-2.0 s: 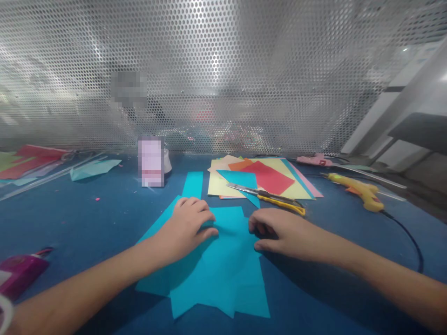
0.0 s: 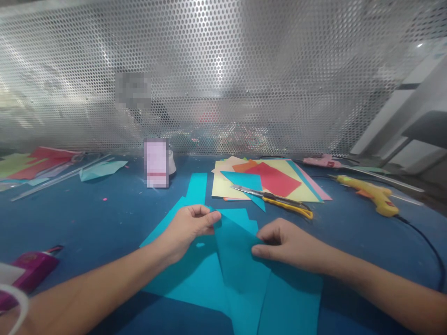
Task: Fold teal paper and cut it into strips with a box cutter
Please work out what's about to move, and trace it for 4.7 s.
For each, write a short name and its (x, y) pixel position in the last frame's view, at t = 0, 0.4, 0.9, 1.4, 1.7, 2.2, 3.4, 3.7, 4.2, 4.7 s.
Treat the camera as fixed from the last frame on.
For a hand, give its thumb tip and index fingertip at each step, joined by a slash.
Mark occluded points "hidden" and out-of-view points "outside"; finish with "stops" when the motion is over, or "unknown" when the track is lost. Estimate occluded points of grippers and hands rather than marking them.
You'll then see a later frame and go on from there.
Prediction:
left hand: (225, 212)/(209, 221) (222, 209)/(211, 214) (216, 203)/(207, 211) (215, 205)/(206, 201) (216, 206)/(201, 198) (215, 203)/(197, 198) (226, 237)/(222, 228) (220, 225)/(216, 221) (219, 228)/(217, 229) (242, 317)/(237, 304)
right hand: (248, 256)/(280, 247) (248, 254)/(279, 246) (247, 249)/(276, 245) (252, 237)/(237, 216) (255, 238)/(236, 233) (259, 236)/(236, 232) (257, 239)/(238, 234) (259, 241)/(237, 236) (260, 241)/(238, 235) (256, 243)/(238, 235)

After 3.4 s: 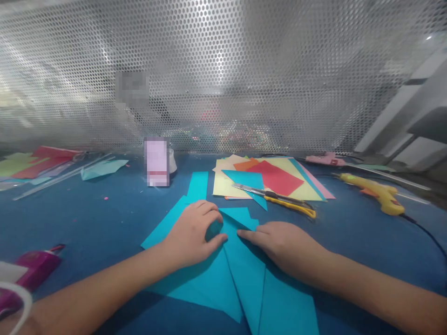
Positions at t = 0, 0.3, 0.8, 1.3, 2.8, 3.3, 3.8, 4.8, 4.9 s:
teal paper sheet: (258, 277) (257, 281) (259, 284) (261, 282) (253, 179) (268, 184) (250, 195) (236, 255) (235, 257)
left hand: (227, 236)/(224, 227) (221, 224)/(217, 220) (221, 228)/(219, 229) (245, 319)/(239, 306) (214, 200)/(210, 192) (229, 220)/(224, 218) (206, 205)/(211, 206) (211, 216)/(225, 221) (224, 232)/(234, 232)
right hand: (260, 239)/(240, 233) (261, 241)/(239, 235) (263, 241)/(240, 234) (258, 243)/(240, 234) (263, 206)/(256, 201) (261, 208)/(263, 222) (275, 207)/(269, 206) (275, 249)/(262, 259) (279, 259)/(267, 262)

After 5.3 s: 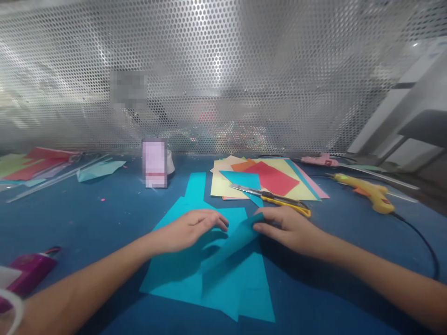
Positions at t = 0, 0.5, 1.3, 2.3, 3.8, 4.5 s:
teal paper sheet: (227, 249) (233, 239) (231, 231) (225, 232) (225, 231) (225, 235)
left hand: (222, 215)/(229, 233) (226, 245)/(212, 247) (219, 232)/(215, 230) (218, 233)/(226, 224) (209, 248)/(221, 250) (207, 253)/(214, 250)
right hand: (252, 226)/(258, 233) (253, 230)/(261, 232) (252, 221)/(247, 205) (246, 254)/(228, 246) (248, 255)/(227, 248) (254, 249)/(238, 250)

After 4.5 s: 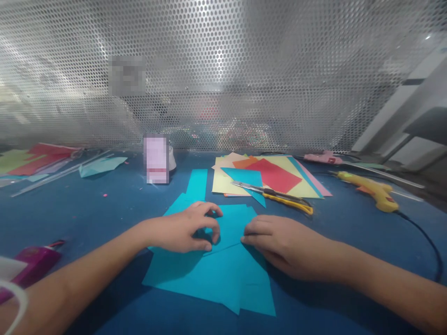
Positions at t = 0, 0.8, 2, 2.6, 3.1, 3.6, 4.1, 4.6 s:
left hand: (209, 248)/(216, 245) (218, 247)/(235, 231) (228, 240)/(244, 236) (224, 240)/(242, 238) (226, 248)/(242, 238) (224, 244)/(242, 235) (223, 245)/(242, 236) (220, 245)/(243, 241)
right hand: (257, 244)/(241, 246) (254, 230)/(240, 227) (261, 239)/(245, 235) (261, 243)/(242, 241) (262, 243)/(235, 241) (262, 244)/(233, 244) (263, 240)/(242, 241) (272, 231)/(264, 241)

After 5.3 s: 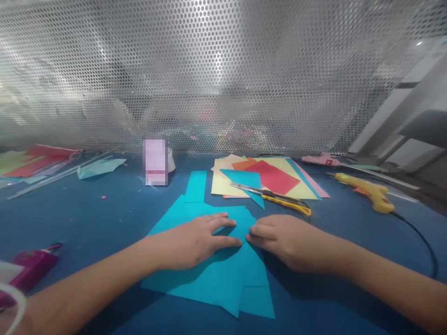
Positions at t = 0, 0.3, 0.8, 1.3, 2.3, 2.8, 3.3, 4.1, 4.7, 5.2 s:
teal paper sheet: (229, 231) (230, 231) (223, 233) (227, 226) (228, 222) (225, 219) (224, 222) (223, 223) stops
yellow and black box cutter: (275, 196) (275, 196) (275, 196) (268, 195) (270, 197) (273, 209) (271, 211) (270, 216) (266, 219) (264, 220)
left hand: (217, 246)/(240, 244) (219, 247)/(237, 249) (184, 255)/(199, 282) (231, 242)/(234, 215) (221, 236)/(226, 224) (214, 220)/(219, 221) (207, 219)/(225, 215) (206, 219)/(224, 215) (201, 220)/(229, 217) (203, 220)/(229, 217)
right hand: (261, 243)/(249, 245) (259, 246)/(255, 253) (261, 244)/(253, 247) (269, 200)/(259, 197) (275, 202)/(259, 195) (272, 210)/(256, 210) (274, 210)/(257, 213) (276, 216)/(259, 218) (271, 220)/(254, 220) (270, 222)/(252, 222)

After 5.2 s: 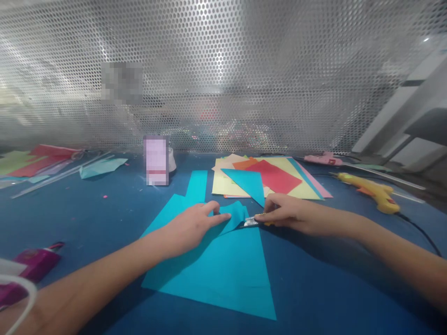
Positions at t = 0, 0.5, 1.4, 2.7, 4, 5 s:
teal paper sheet: (221, 225) (218, 225) (210, 227) (206, 227) (214, 223) (209, 228)
yellow and black box cutter: (265, 221) (260, 223) (249, 229) stops
left hand: (204, 220)/(230, 217) (205, 218)/(227, 215) (208, 222)/(222, 219) (194, 247)/(214, 220) (212, 237)/(205, 237) (191, 250)/(211, 232)
right hand: (272, 222)/(253, 222) (267, 223)/(247, 226) (261, 230)/(238, 230) stops

